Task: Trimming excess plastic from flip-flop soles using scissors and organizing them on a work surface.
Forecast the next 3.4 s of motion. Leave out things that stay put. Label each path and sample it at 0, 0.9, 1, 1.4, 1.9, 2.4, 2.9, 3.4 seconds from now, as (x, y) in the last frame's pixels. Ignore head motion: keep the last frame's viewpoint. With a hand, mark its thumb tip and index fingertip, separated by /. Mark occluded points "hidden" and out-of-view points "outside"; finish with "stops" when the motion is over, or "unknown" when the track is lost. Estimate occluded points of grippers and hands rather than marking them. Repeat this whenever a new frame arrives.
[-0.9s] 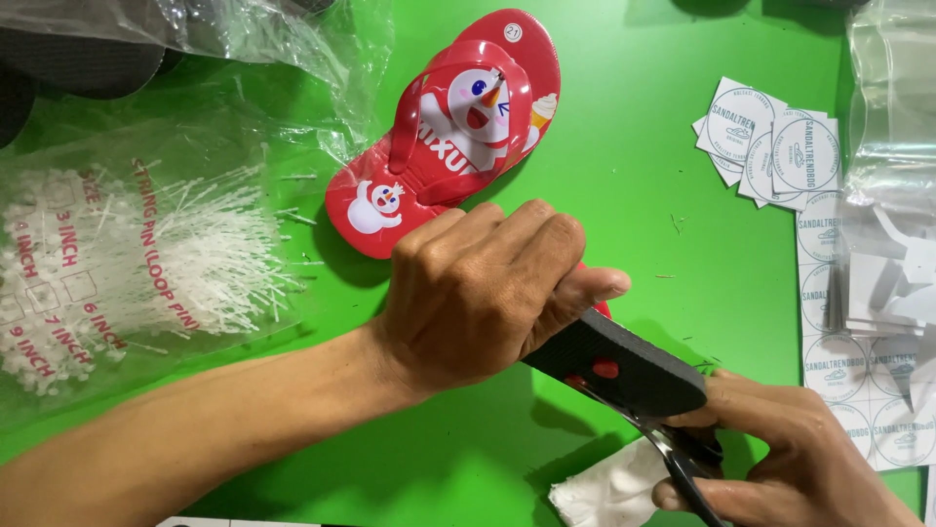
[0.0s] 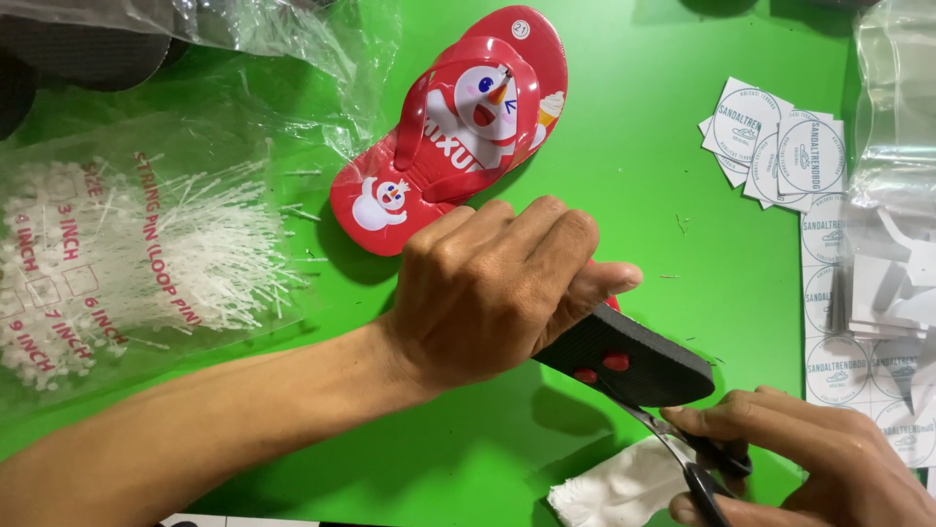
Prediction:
left hand: (635, 269)/(560, 258) (626, 255)/(554, 252) (623, 253)/(552, 251) (621, 255)/(552, 251) (621, 254)/(550, 252) (620, 255)/(549, 252) (627, 259)/(553, 257) (636, 266)/(566, 254)
right hand: (683, 511)/(674, 417) (689, 493)/(670, 449) (692, 497)/(666, 454) (670, 498)/(664, 435) (673, 503)/(655, 450) (682, 504)/(657, 455) (702, 504)/(640, 444) (695, 499)/(671, 459)

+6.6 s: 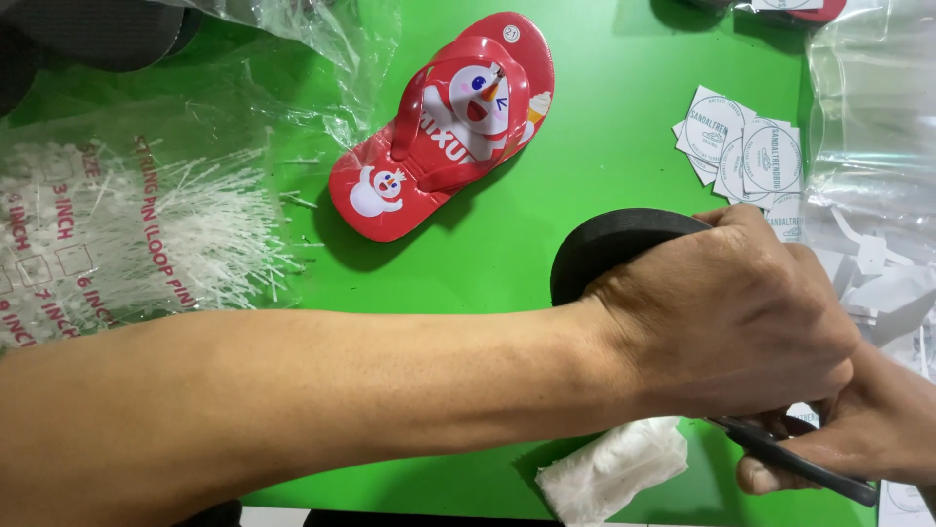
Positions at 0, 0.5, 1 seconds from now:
red flip-flop with black sole: (629, 256) (609, 238) (621, 224)
black-handled scissors: (760, 442) (742, 423) (783, 350)
left hand: (766, 288)/(742, 336) (755, 270)/(733, 313) (761, 103)/(643, 109)
right hand: (743, 477)/(774, 441) (731, 472)/(694, 408) (761, 408)/(752, 317)

